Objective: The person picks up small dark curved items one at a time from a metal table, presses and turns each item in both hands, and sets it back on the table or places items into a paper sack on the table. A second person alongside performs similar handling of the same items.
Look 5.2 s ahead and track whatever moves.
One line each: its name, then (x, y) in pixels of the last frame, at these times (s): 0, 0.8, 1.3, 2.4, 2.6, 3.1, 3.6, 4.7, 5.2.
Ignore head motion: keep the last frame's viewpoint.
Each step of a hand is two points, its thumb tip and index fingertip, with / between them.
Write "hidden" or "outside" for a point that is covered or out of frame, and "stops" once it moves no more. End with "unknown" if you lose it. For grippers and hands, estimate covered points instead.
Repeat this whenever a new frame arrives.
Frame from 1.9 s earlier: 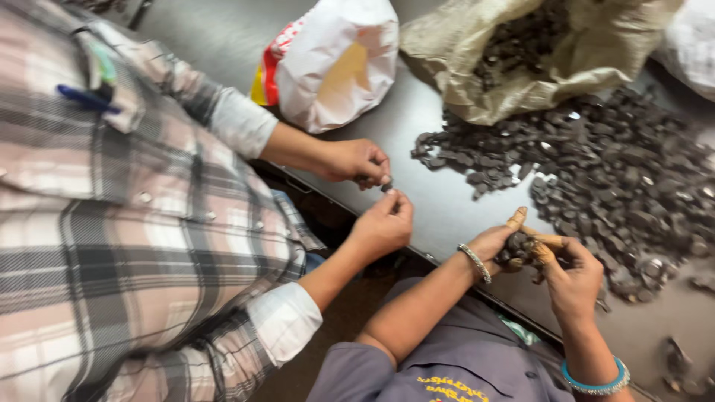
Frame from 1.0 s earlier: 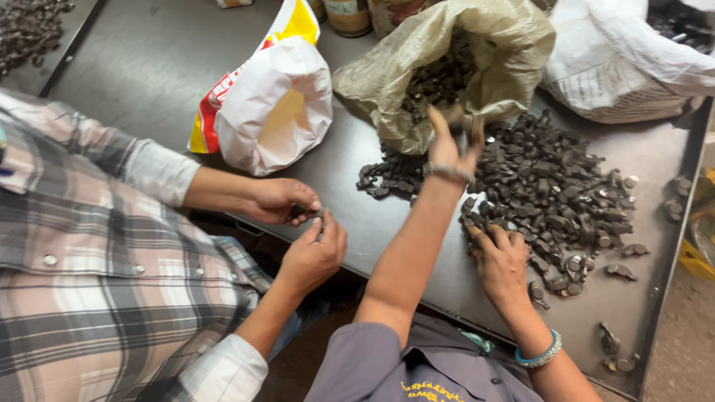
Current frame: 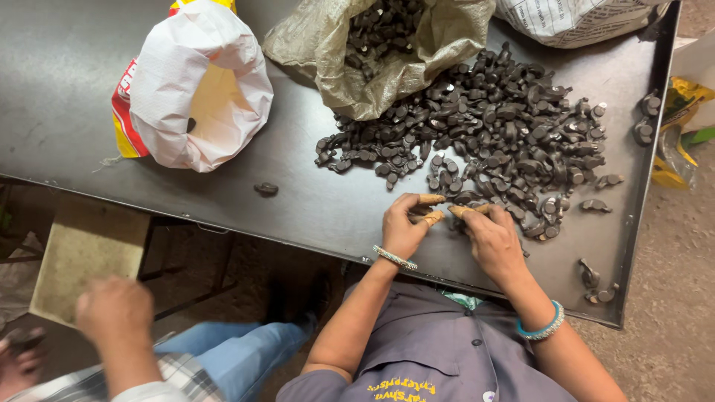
small bunch of dark metal parts: (469, 212) (467, 221) (468, 219) (458, 220) (459, 222) (458, 224) (463, 227) (461, 219) (465, 223)
left hand: (438, 214)/(437, 197) (430, 206)/(441, 203) (444, 214)/(448, 204) (414, 197)/(432, 206) (416, 197)/(433, 206) (434, 210)/(435, 210) (430, 206)/(440, 213) (438, 210)/(435, 211) (441, 203)/(443, 209)
right hand: (470, 229)/(458, 208) (462, 233)/(480, 209) (461, 236)/(485, 206) (462, 230)/(478, 214) (464, 232)/(481, 214) (467, 234)/(474, 218) (476, 222)/(472, 214) stops

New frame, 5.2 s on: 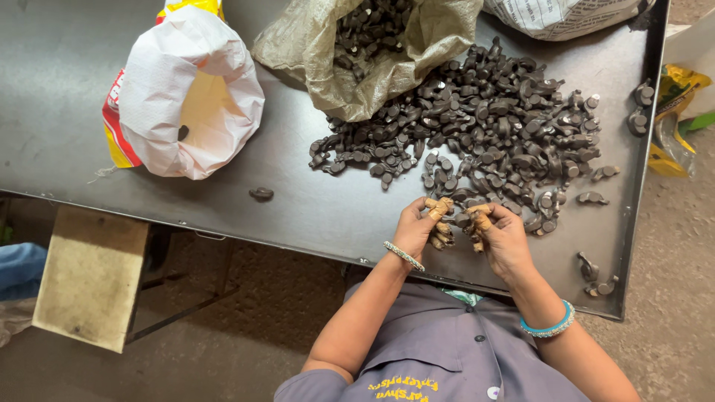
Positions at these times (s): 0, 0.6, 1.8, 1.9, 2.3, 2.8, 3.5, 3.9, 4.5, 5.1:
handful of dark curved metal parts: (440, 227) (412, 187) (432, 228) (427, 225) (430, 228) (431, 225) (427, 214) (442, 227) (443, 239) (447, 239)
small bunch of dark metal parts: (469, 221) (454, 209) (470, 216) (465, 218) (457, 222) (457, 226) (464, 221) (472, 218) (476, 226) (480, 226)
left hand: (444, 202)/(446, 207) (429, 185)/(422, 167) (455, 224)/(446, 211) (446, 217)/(441, 210) (438, 213)/(436, 210) (430, 204)/(434, 208) (429, 195)/(429, 195) (445, 208)/(445, 210) (448, 217)/(451, 223) (449, 214)/(454, 226)
right hand: (475, 215)/(471, 211) (451, 218)/(453, 195) (480, 216)/(486, 205) (476, 219)/(481, 207) (468, 227)/(473, 209) (466, 224)/(474, 208) (460, 230)/(467, 215) (471, 224)/(475, 209) (486, 220)/(480, 209) (493, 214)/(486, 214)

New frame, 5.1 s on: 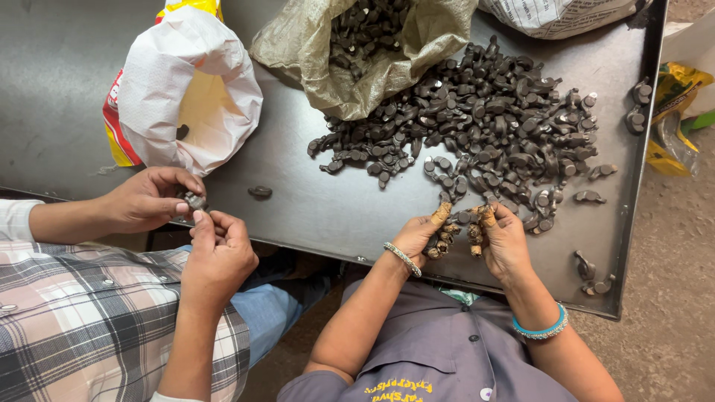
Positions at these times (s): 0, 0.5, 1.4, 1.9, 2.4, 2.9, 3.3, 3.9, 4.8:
handful of dark curved metal parts: (441, 237) (421, 219) (429, 225) (423, 223) (424, 211) (426, 193) (427, 201) (437, 221) (431, 224)
small bunch of dark metal parts: (474, 223) (476, 215) (484, 217) (481, 218) (452, 198) hidden hidden hidden hidden
small bunch of dark metal parts: hidden hidden hidden hidden hidden (454, 230) (470, 224) (471, 223) (465, 210)
left hand: (444, 212)/(449, 224) (418, 187)/(431, 200) (445, 220)/(448, 196) (433, 207)/(440, 195) (412, 178)/(437, 188) (442, 175)/(437, 150) (447, 190)/(448, 165) (454, 209)/(453, 206) (448, 214)/(442, 209)
right hand: (487, 211)/(480, 212) (474, 222)/(477, 200) (498, 213)/(481, 203) (494, 223)/(484, 205) (464, 212)/(452, 191) (453, 240)/(453, 218) (464, 231)/(472, 213) (477, 213)/(471, 207) (479, 216)/(484, 197)

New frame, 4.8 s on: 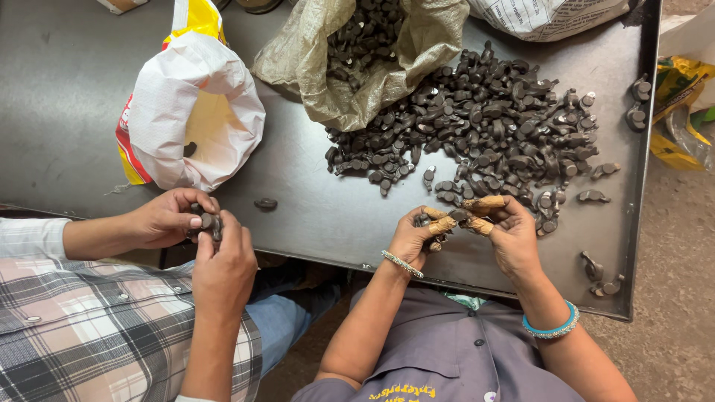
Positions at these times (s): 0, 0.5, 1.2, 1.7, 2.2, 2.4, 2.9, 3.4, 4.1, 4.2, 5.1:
handful of dark curved metal parts: (431, 232) (432, 232) (433, 233) (437, 231) (441, 236) (442, 237) (415, 214) (416, 210) (418, 217) (420, 220) (420, 228)
small bunch of dark metal parts: (465, 217) (466, 216) (466, 216) (469, 217) (474, 224) (474, 225) (449, 199) hidden hidden hidden hidden
small bunch of dark metal parts: hidden hidden hidden hidden hidden hidden hidden (446, 233) (463, 228) (466, 227) (471, 225)
left hand: (447, 221)/(442, 217) (448, 223)/(443, 217) (448, 223)/(445, 215) (449, 219)/(446, 218) (444, 214)/(453, 219) (443, 213)/(453, 217) (409, 191)/(420, 192) (425, 195)/(423, 168) (431, 204)/(432, 181) (434, 208)/(437, 185) (428, 213)/(436, 200)
right hand: (478, 222)/(483, 204) (483, 227)/(486, 206) (481, 227)/(485, 208) (478, 220)/(474, 204) (483, 209)/(473, 210) (481, 210)/(474, 211) (454, 210)/(448, 193) (467, 238)/(464, 219) (471, 227)/(472, 212) (476, 227)/(469, 214) (481, 226)/(466, 216)

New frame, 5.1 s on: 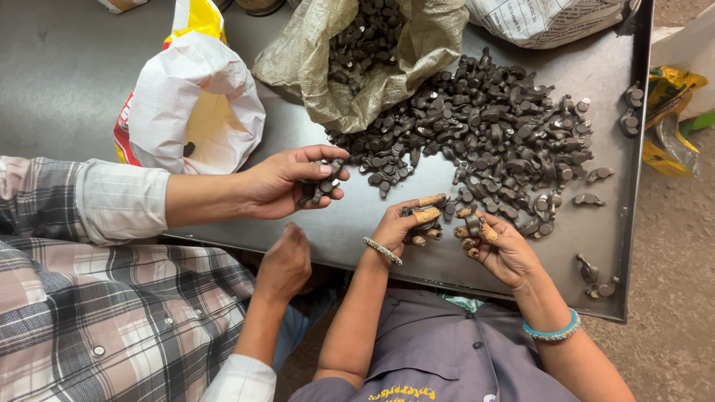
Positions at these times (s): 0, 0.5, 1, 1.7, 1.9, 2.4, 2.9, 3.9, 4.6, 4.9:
handful of dark curved metal parts: (422, 228) (424, 229) (430, 231) (402, 150) (365, 49) hidden hidden hidden hidden hidden
left hand: (431, 212)/(438, 200) (429, 213)/(438, 206) (411, 199)/(436, 211) (372, 112)/(406, 118) (312, 21)/(342, 11) (300, 39)/(295, 24) (432, 204)/(429, 192) (434, 221)/(436, 216) (446, 220)/(444, 222) (432, 207)/(443, 220)
right hand: (483, 226)/(467, 216) (478, 227)/(469, 212) (454, 226)/(441, 214) (460, 224)/(461, 201) (440, 231)/(452, 200) (464, 237)/(453, 222) (468, 251)/(462, 233) (468, 242)/(474, 219) (478, 230)/(470, 222) (469, 237)/(464, 224)

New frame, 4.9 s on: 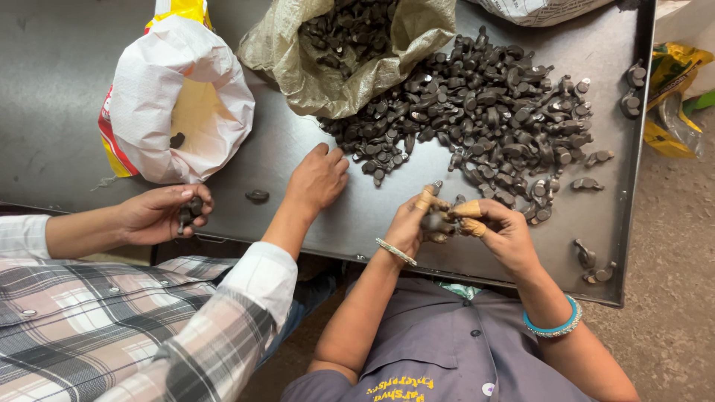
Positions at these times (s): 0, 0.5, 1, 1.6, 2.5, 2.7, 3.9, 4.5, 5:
handful of dark curved metal parts: (437, 224) (408, 206) (425, 211) (419, 213) (425, 213) (432, 214) (378, 203) (377, 208) (383, 211)
small bunch of dark metal parts: (458, 223) (454, 212) (473, 224) (476, 222) (468, 216) (468, 216) (436, 207) (434, 196) (409, 199)
dark curved metal part: (436, 188) (436, 188) (436, 188) (436, 188) (436, 188) (455, 197) hidden hidden hidden
left hand: (429, 193)/(439, 206) (427, 200)/(414, 182) (436, 205)/(438, 191) (434, 204)/(436, 194) (439, 199)/(440, 190) (448, 205)/(451, 191) (377, 183)/(374, 184) (375, 186)/(370, 186) (380, 189)/(378, 189)
right hand: (466, 222)/(461, 210) (466, 223)/(455, 200) (486, 222)/(477, 207) (489, 220)/(477, 209) (486, 218)/(471, 205) (486, 218)/(471, 206) (434, 206)/(441, 185) (436, 203)/(436, 179) (412, 204)/(410, 189)

